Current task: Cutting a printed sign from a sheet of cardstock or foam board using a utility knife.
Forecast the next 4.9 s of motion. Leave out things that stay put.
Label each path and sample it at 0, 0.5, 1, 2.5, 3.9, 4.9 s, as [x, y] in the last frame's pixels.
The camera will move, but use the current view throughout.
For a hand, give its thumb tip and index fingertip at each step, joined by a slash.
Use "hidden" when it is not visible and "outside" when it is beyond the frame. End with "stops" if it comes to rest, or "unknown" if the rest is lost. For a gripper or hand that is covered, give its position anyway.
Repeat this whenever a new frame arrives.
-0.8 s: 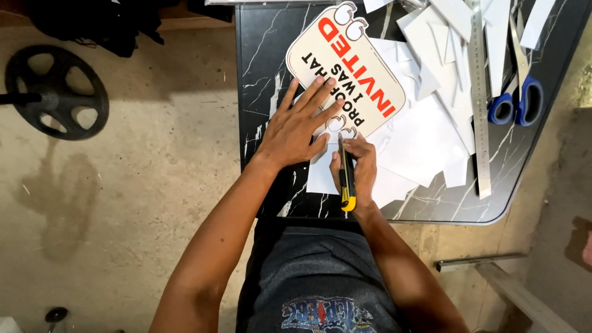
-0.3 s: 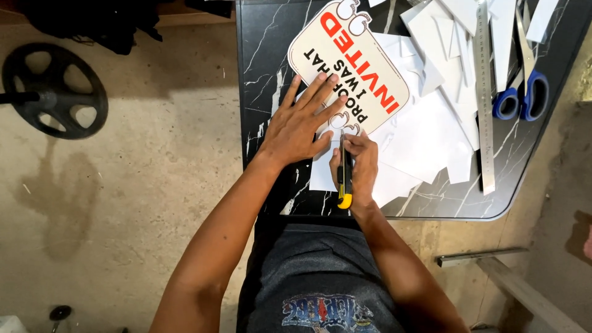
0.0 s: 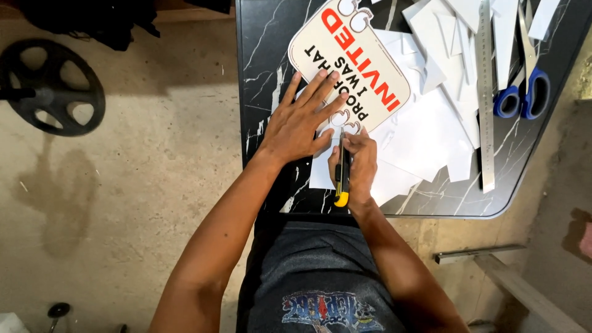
yellow and black utility knife: [342, 174] [341, 175] [345, 176] [366, 174] [380, 170] [379, 174]
right hand: [337, 146]/[346, 143] [336, 148]/[345, 144] [338, 150]/[347, 146] [347, 157]/[349, 147] [358, 161]/[353, 149] [357, 154]/[368, 142]

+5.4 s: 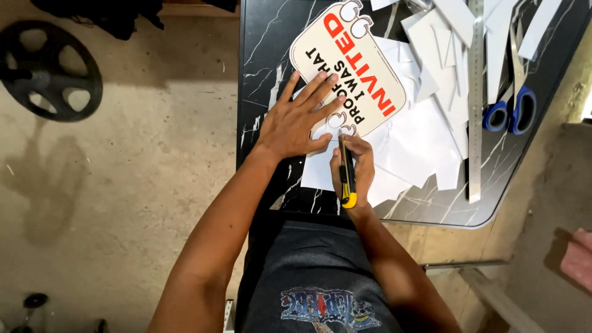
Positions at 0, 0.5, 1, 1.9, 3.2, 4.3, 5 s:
yellow and black utility knife: [347, 175] [343, 175] [341, 173] [354, 174] [384, 165] [330, 172] [423, 141]
left hand: [330, 138]/[345, 98] [330, 138]/[345, 99] [331, 140]/[345, 99] [328, 139]/[344, 98] [325, 140]/[340, 104] [306, 121]/[330, 96] [303, 84]/[293, 49]
right hand: [337, 150]/[348, 143] [335, 149]/[347, 142] [335, 149]/[344, 142] [339, 156]/[343, 146] [354, 156]/[353, 145] [347, 159]/[342, 148] [412, 144]/[414, 134]

